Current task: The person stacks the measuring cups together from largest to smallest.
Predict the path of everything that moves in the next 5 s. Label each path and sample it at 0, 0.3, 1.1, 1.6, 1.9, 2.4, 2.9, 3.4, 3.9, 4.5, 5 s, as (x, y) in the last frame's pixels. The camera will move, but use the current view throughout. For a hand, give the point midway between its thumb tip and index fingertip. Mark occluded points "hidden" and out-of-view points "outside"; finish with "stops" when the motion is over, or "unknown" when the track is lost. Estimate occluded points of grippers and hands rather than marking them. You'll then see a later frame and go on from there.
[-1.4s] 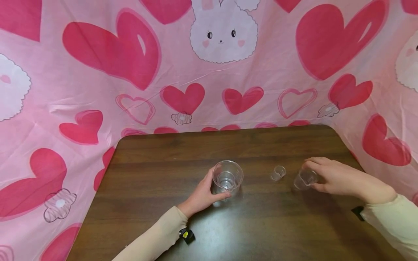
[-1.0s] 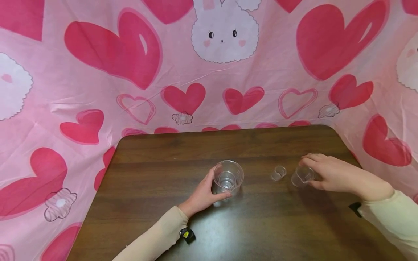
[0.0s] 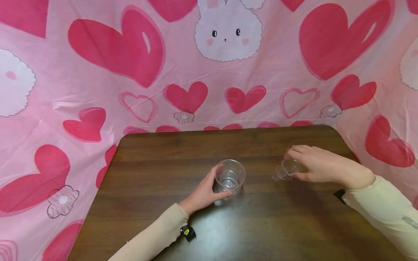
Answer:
medium clear plastic measuring cup: (288, 169) (281, 170) (273, 167) (265, 167) (262, 167) (257, 165) (249, 162) (241, 161) (235, 165) (231, 169) (230, 173)
right hand: (292, 170) (284, 171) (276, 166) (267, 167) (264, 166) (259, 164) (250, 163) (242, 165) (238, 167) (232, 170) (231, 173)

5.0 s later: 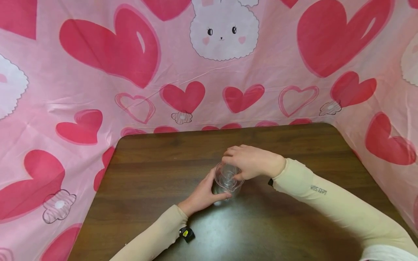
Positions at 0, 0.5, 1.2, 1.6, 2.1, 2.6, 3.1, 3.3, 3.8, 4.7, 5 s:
right hand: (229, 174) (229, 176) (228, 179) (229, 180) (229, 179) (230, 177) (235, 176) (237, 175) (244, 171) (260, 170) (267, 168)

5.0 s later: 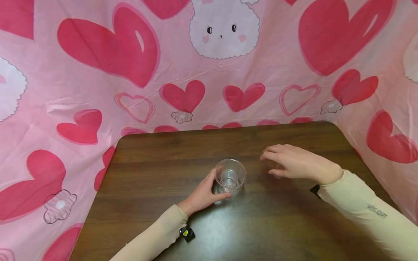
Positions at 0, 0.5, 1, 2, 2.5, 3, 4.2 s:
right hand: (268, 168) (274, 170) (280, 173) (283, 173) (283, 173) (283, 172) (284, 170)

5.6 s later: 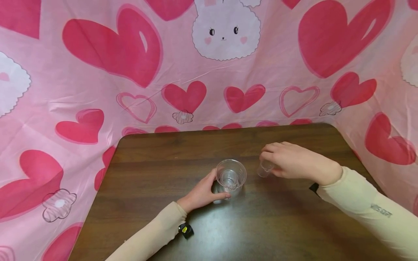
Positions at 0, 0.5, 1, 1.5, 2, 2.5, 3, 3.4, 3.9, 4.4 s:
small clear plastic measuring cup: (265, 167) (262, 166) (257, 164) (252, 163) (242, 164) (233, 168) (230, 173) (228, 176) stops
right hand: (269, 167) (265, 165) (261, 164) (255, 162) (245, 164) (237, 167) (233, 172) (231, 174) stops

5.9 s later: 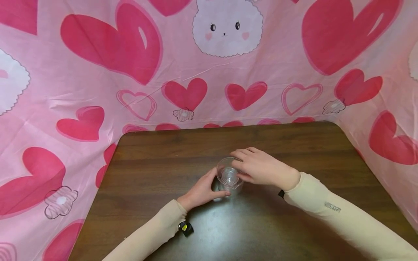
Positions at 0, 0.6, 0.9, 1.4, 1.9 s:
right hand: (237, 173) (247, 168) (253, 166) (257, 167) (258, 168)

